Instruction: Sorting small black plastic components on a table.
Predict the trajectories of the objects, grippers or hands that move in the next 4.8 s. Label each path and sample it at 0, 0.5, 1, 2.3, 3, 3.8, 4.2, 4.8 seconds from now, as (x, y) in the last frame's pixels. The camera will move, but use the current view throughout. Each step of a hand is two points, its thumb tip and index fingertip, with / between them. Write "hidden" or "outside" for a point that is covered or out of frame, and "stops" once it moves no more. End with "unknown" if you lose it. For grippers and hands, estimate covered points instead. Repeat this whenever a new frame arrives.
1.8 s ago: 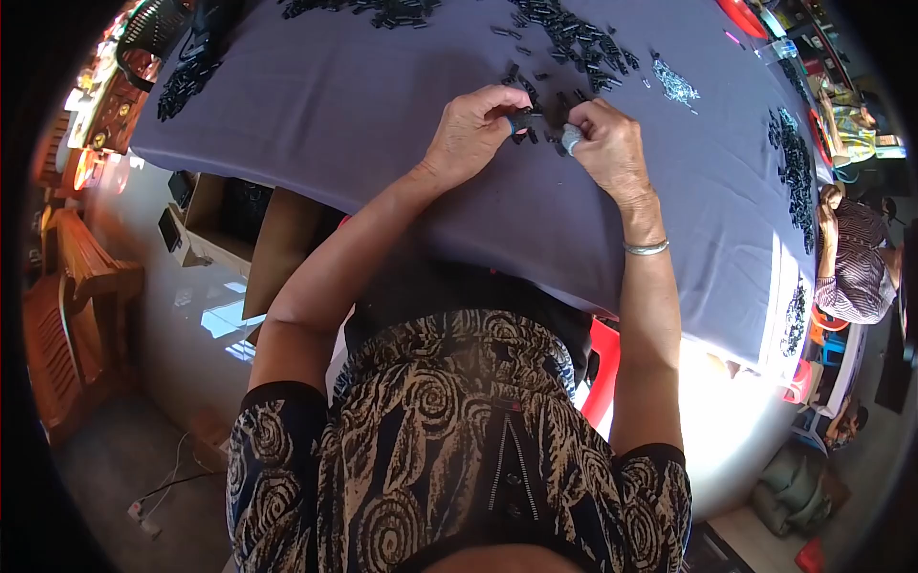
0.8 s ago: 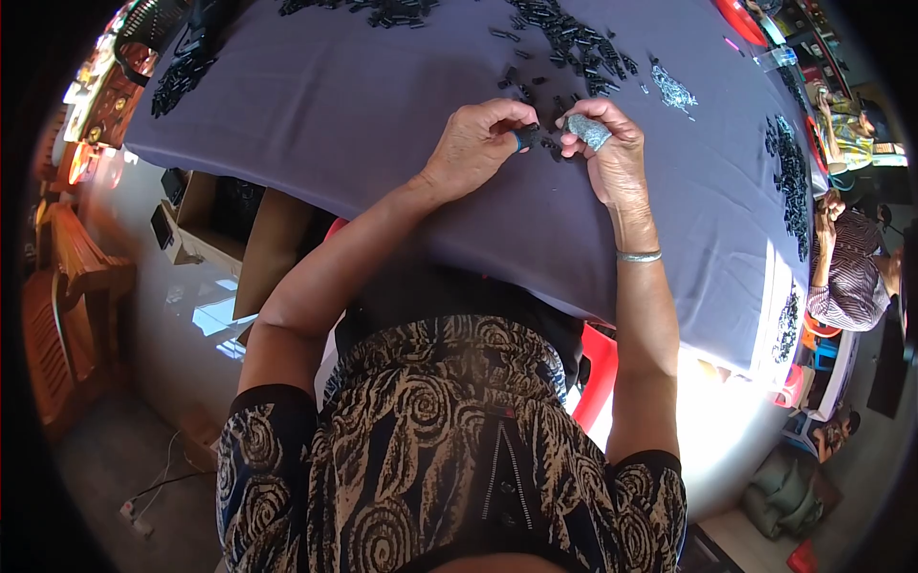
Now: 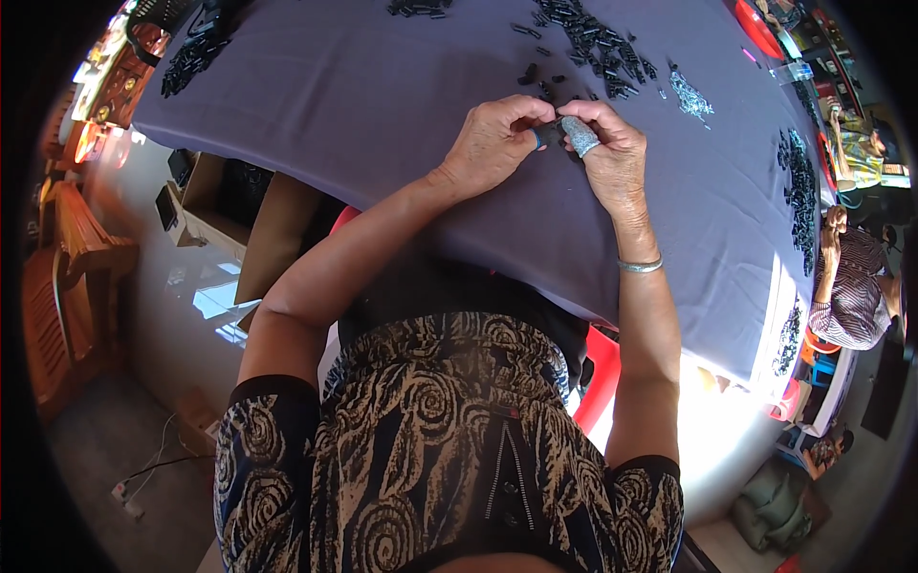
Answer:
small black plastic clip: (552, 127) (549, 131) (549, 129) hidden hidden (479, 86) stops
left hand: (525, 132)/(552, 116) (521, 133)/(551, 119) (523, 132)/(551, 118) (573, 158)/(590, 149) (546, 133)/(569, 116) (477, 94)/(486, 77) (495, 101)/(519, 82) (522, 133)/(558, 106)
right hand: (564, 122)/(565, 110) (561, 122)/(564, 118) (563, 125)/(561, 118) (566, 139)/(549, 158) (584, 115)/(565, 152) (627, 114)/(625, 129) (570, 137)/(582, 124) (566, 128)/(571, 121)

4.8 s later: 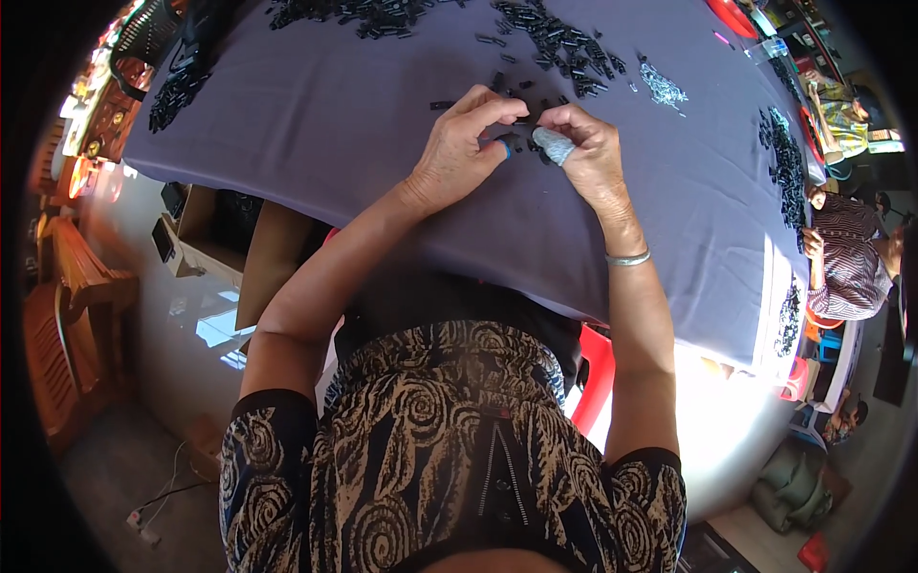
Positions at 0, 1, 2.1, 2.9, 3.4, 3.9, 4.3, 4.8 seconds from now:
small black plastic clip: hidden (514, 126) (516, 134) (520, 139) (523, 141) (523, 146) (515, 132) (478, 95)
left hand: (493, 142)/(525, 111) (489, 138)/(517, 121) (492, 143)/(522, 125) (497, 145)/(525, 127) (498, 146)/(527, 128) (499, 150)/(527, 132) (486, 139)/(520, 120) (458, 107)/(485, 83)
right hand: (537, 132)/(541, 124) (604, 116)/(606, 111) (598, 137)/(599, 134) (579, 135)/(582, 132) (541, 132)/(538, 130) (533, 138)/(533, 137) (550, 129)/(542, 122) (563, 167)/(566, 157)

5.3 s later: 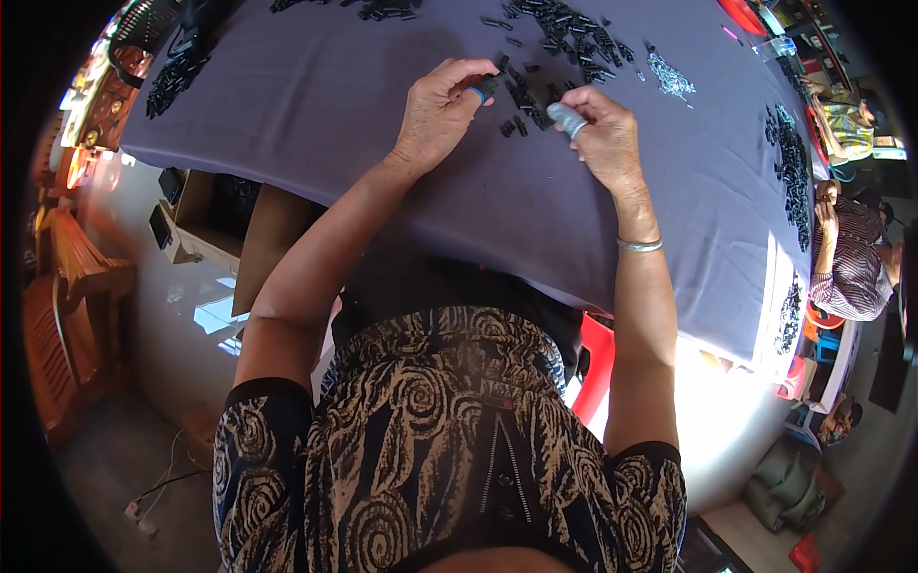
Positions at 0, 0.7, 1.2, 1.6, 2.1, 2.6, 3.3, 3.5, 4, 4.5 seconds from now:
small black plastic clip: (489, 83) (503, 98) (509, 105) (531, 123) (532, 129) (530, 131) (521, 131) (525, 128) hidden hidden
left hand: (473, 92)/(501, 72) (477, 107)/(510, 87) (484, 113)/(518, 92) (504, 130)/(536, 111) (512, 135)/(535, 116) (512, 136)/(532, 120) (499, 131)/(526, 117) (506, 130)/(528, 114) (539, 138)/(545, 121) (547, 162)/(566, 142)
right hand: (555, 112)/(561, 108) (545, 131)/(559, 122) (569, 125)/(565, 116) (557, 118)/(551, 112) (546, 125)/(545, 122) (542, 126)/(542, 122) (529, 128)/(533, 122) (540, 118)/(538, 113) (562, 115)/(530, 139) (525, 149)/(518, 157)

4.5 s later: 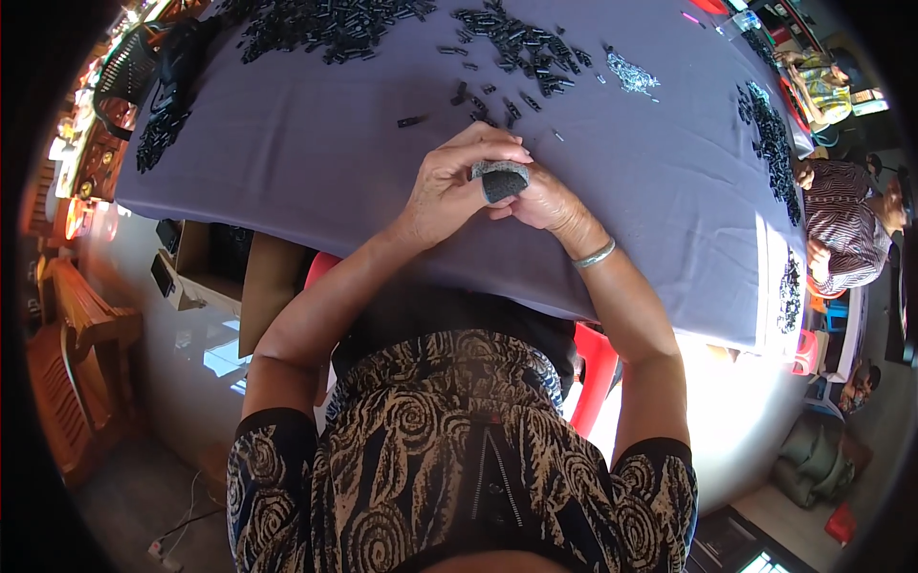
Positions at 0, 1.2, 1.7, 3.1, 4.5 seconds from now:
left hand: (511, 181)/(526, 158) (498, 159)/(508, 153) (444, 120)/(451, 98) (415, 121)/(414, 105) (454, 147)/(481, 126)
right hand: (488, 172)/(485, 179) (482, 154)/(492, 168) (529, 107)/(509, 133) (527, 121)/(530, 115) (490, 147)/(489, 135)

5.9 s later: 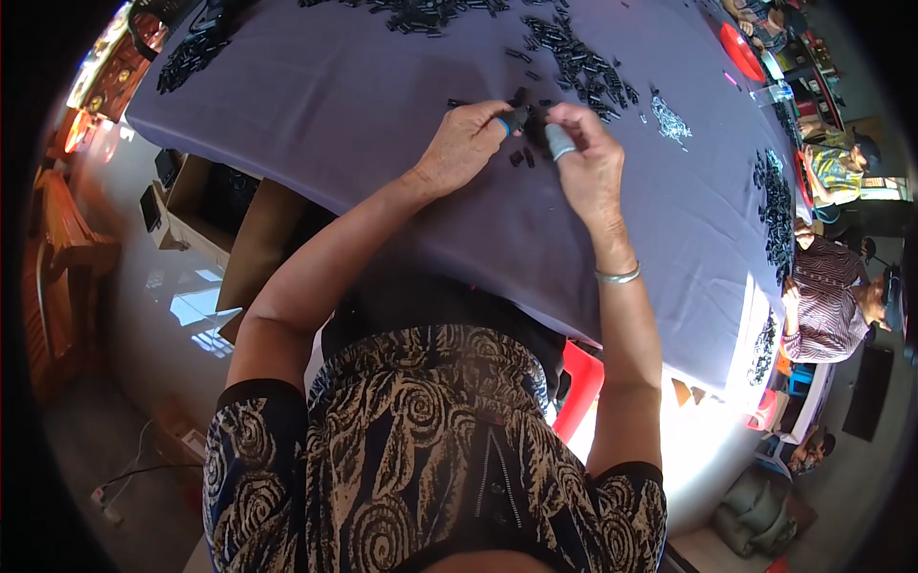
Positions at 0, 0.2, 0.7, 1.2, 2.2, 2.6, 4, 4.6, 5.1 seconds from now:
small cluster of black plastic parts: (532, 132) (532, 132) (532, 132) (532, 132) (520, 121) (515, 145) (548, 159) stops
pile of black plastic parts: (582, 66) (582, 66) (582, 66) (582, 66) (582, 66) (582, 66) (575, 59) (568, 92) (543, 118)
left hand: (502, 125)/(517, 127) (486, 106)/(501, 111) (491, 108)/(507, 110) (497, 108)/(503, 116) (467, 111)/(473, 85) (458, 111)/(464, 93) stops
right hand: (551, 128)/(553, 112) (558, 117)/(557, 108) (539, 104)/(542, 105) (547, 96)/(546, 98) (508, 119)/(513, 98) (509, 159)/(508, 146) (535, 42)/(555, 23) (544, 83)/(544, 67) (547, 91)/(553, 72)

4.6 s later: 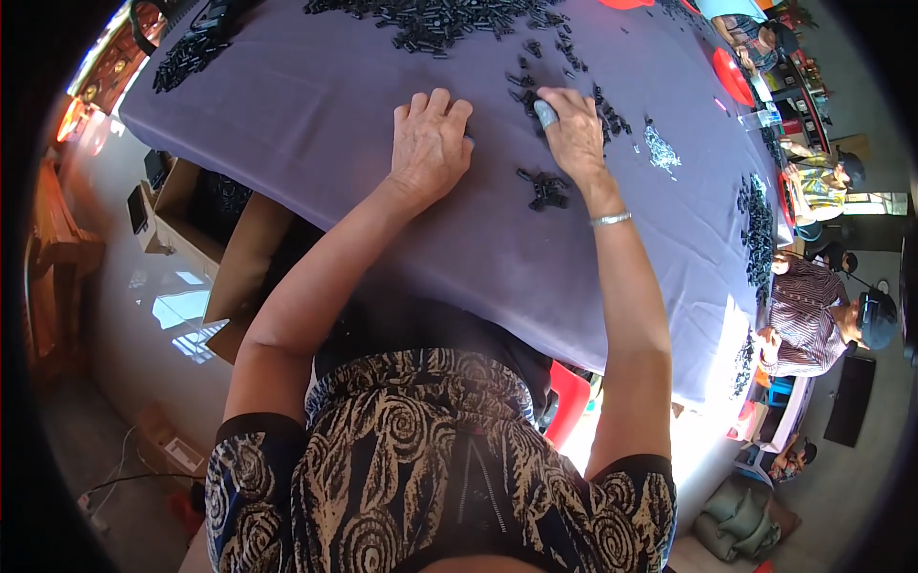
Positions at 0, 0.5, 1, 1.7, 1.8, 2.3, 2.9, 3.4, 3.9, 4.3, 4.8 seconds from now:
pile of black plastic parts: (567, 122) (544, 151) (545, 145) (545, 145) (545, 145) (545, 145) (545, 145) (545, 145) (543, 162) (558, 160) (558, 160)
left hand: (457, 139)/(466, 113) (457, 136)/(465, 115) (459, 150)/(470, 126) (453, 156)/(465, 133) (451, 159)/(464, 136) (447, 159)/(462, 133) (442, 160)/(459, 136) (444, 165)/(460, 138) (440, 157)/(457, 135) stops
right hand: (541, 108)/(543, 93) (545, 118)/(553, 99) (523, 53)/(529, 39) (531, 82)/(537, 73) (508, 42)/(520, 32) (473, 77)/(481, 71) (552, 76)/(559, 71) (558, 51)/(565, 47) (534, 118)/(541, 112) (608, 111)/(613, 108) (609, 136)/(613, 128)

